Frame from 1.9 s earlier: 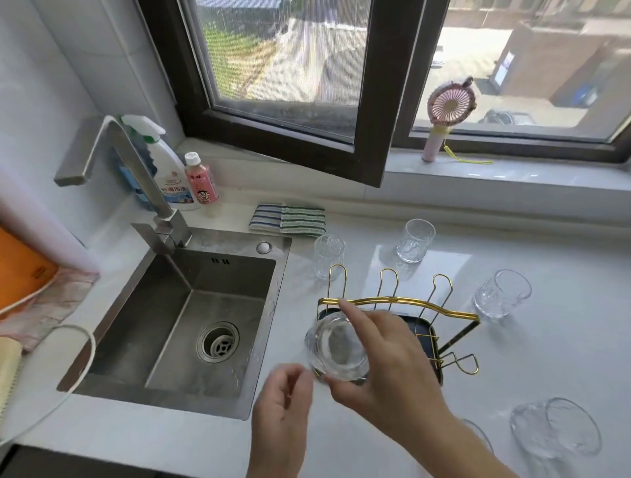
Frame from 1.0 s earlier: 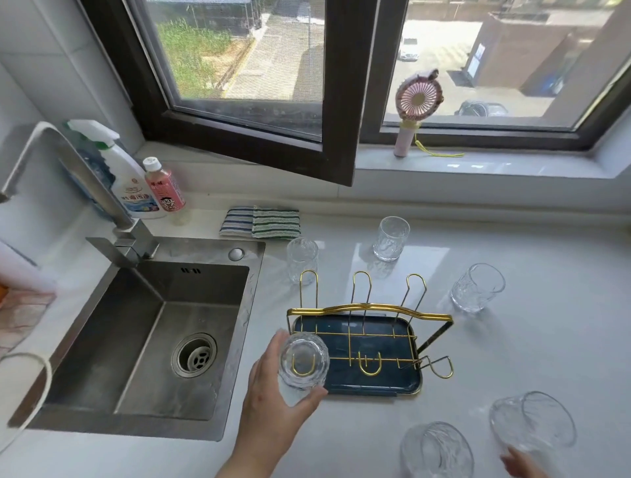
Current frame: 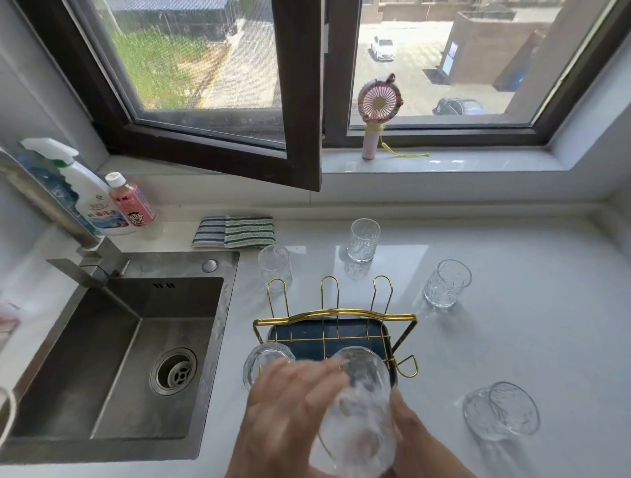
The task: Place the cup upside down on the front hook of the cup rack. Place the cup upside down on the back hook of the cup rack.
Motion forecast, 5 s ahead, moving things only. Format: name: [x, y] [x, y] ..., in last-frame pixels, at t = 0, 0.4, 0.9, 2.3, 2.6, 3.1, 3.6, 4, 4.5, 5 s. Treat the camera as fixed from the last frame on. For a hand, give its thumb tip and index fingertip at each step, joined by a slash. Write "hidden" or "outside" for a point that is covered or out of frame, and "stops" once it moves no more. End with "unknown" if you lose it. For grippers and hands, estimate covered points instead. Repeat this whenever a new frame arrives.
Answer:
clear glass cup: [355, 412] [339, 362] [343, 375] [334, 369] [330, 367] stops
clear glass cup: [501, 412] [501, 412] [498, 414] [401, 367] stops
clear glass cup: [447, 283] [447, 283] [447, 283] [447, 283] [447, 283] [444, 280] [441, 228] [384, 243] [379, 290] [376, 290]
left hand: [377, 450]/[351, 375] [357, 394]/[331, 336] [359, 422]/[324, 343] [354, 383]/[315, 347] [356, 388]/[317, 345] [266, 342]/[255, 329] [328, 267]/[310, 232] [394, 241]/[367, 207] [401, 293]/[384, 259] [322, 237]/[309, 260]
right hand: [372, 375]/[363, 435] [446, 387]/[419, 425] [474, 444]/[524, 419] [386, 389]/[399, 333] [396, 373]/[412, 329] [421, 295]/[449, 259] [451, 215]/[460, 207] [428, 231]/[410, 233] [437, 250]/[418, 266] [367, 256]/[368, 243]

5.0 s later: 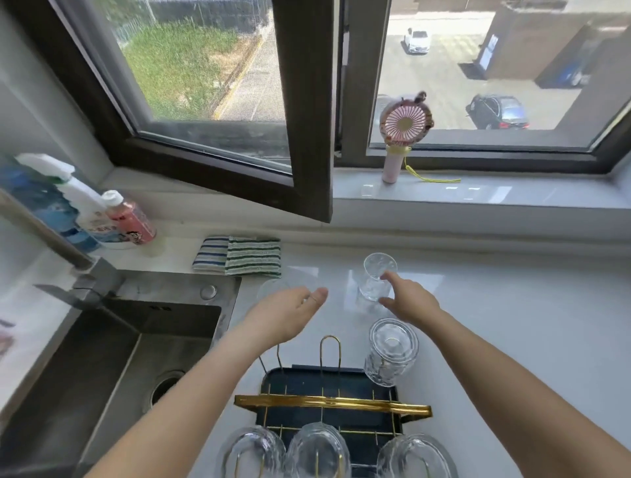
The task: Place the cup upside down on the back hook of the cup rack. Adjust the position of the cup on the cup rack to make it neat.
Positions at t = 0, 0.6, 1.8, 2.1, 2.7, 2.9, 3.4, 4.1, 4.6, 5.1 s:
clear glass cup: [377, 276] [343, 259] [325, 356] stops
clear glass cup: [271, 292] [271, 292] [271, 292] [280, 301] [267, 296] [260, 311] [267, 351] [275, 352] stops
left hand: [326, 288]/[311, 306] [361, 290]/[321, 228] [290, 288]/[276, 264] [293, 316]/[284, 273] [244, 309]/[275, 259] [213, 305]/[224, 278] [209, 336]/[224, 334] outside/[228, 409] outside/[243, 426] outside/[249, 424]
right hand: [381, 297]/[384, 279] [381, 234]/[368, 265] [431, 343]/[423, 349] [460, 372]/[448, 381] [258, 346]/[298, 246] [243, 321]/[267, 251] [253, 376]/[256, 311] [329, 454]/[332, 436] outside/[269, 426] outside/[269, 435]

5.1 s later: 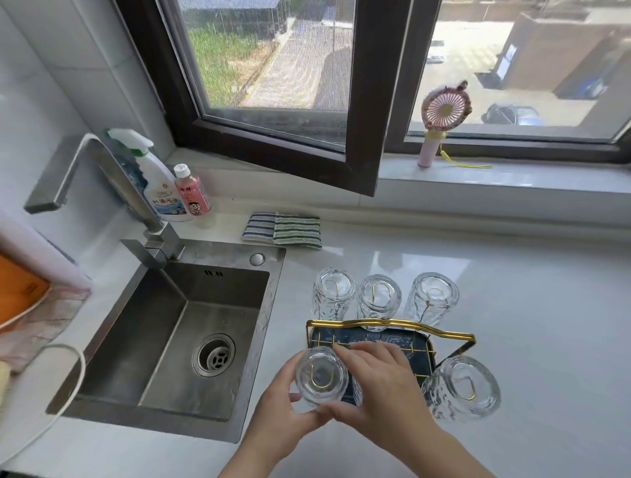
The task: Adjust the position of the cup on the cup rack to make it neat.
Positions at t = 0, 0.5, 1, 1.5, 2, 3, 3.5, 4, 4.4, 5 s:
clear glass cup: [357, 387] [357, 387] [381, 380] stops
left hand: [342, 408]/[314, 350] [323, 398]/[300, 347] [393, 429]/[354, 366] [401, 425]/[363, 361] [402, 428]/[362, 367] unknown
right hand: [320, 412]/[334, 354] [370, 419]/[391, 333] [367, 412]/[383, 342] [370, 411]/[389, 343] [369, 421]/[389, 337] unknown

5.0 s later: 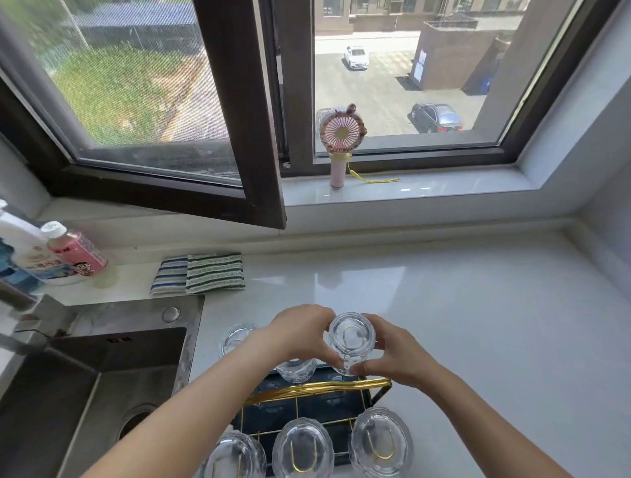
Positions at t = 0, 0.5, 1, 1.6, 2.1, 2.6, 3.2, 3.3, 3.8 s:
clear glass cup: [351, 340] [350, 340] [327, 369] stops
clear glass cup: [296, 368] [296, 368] [296, 368] [293, 352] [296, 347] [298, 347] [297, 346] [293, 346] [291, 369]
clear glass cup: [240, 342] [240, 342] [240, 342] [245, 355] [243, 353] [239, 352] [223, 354] [219, 356] [215, 355]
left hand: [347, 363]/[335, 330] [347, 361]/[335, 329] [306, 314]/[289, 282] [271, 372]/[251, 306] [269, 370]/[251, 306] [264, 373]/[246, 313] [256, 374]/[240, 317] [255, 376]/[240, 319] [258, 380]/[244, 321]
right hand: [347, 372]/[347, 320] [347, 373]/[347, 321] [351, 358]/[360, 284] [288, 380]/[289, 318] [290, 373]/[294, 313] [291, 372]/[296, 315] [287, 381]/[294, 299] [273, 378]/[280, 298] [247, 367]/[249, 326]

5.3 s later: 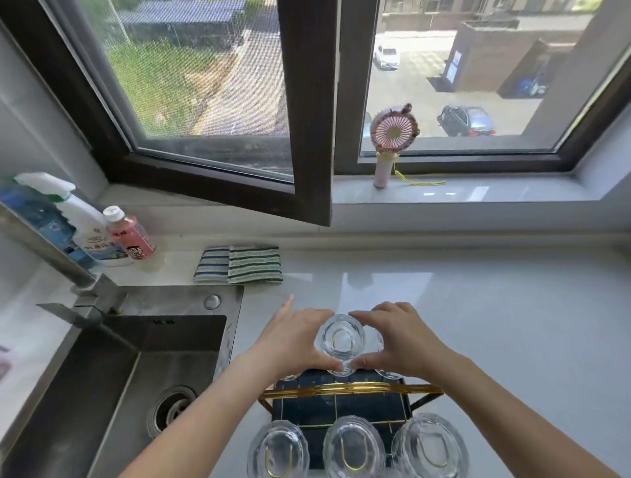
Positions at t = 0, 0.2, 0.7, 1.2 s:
clear glass cup: [388, 367] [388, 367] [399, 348] [404, 353]
left hand: [347, 362]/[336, 305] [346, 368]/[325, 289] [273, 404]/[249, 340] [289, 414]/[260, 344]
right hand: [348, 359]/[346, 308] [352, 358]/[354, 298] [395, 372]/[396, 319] [395, 370]/[400, 323]

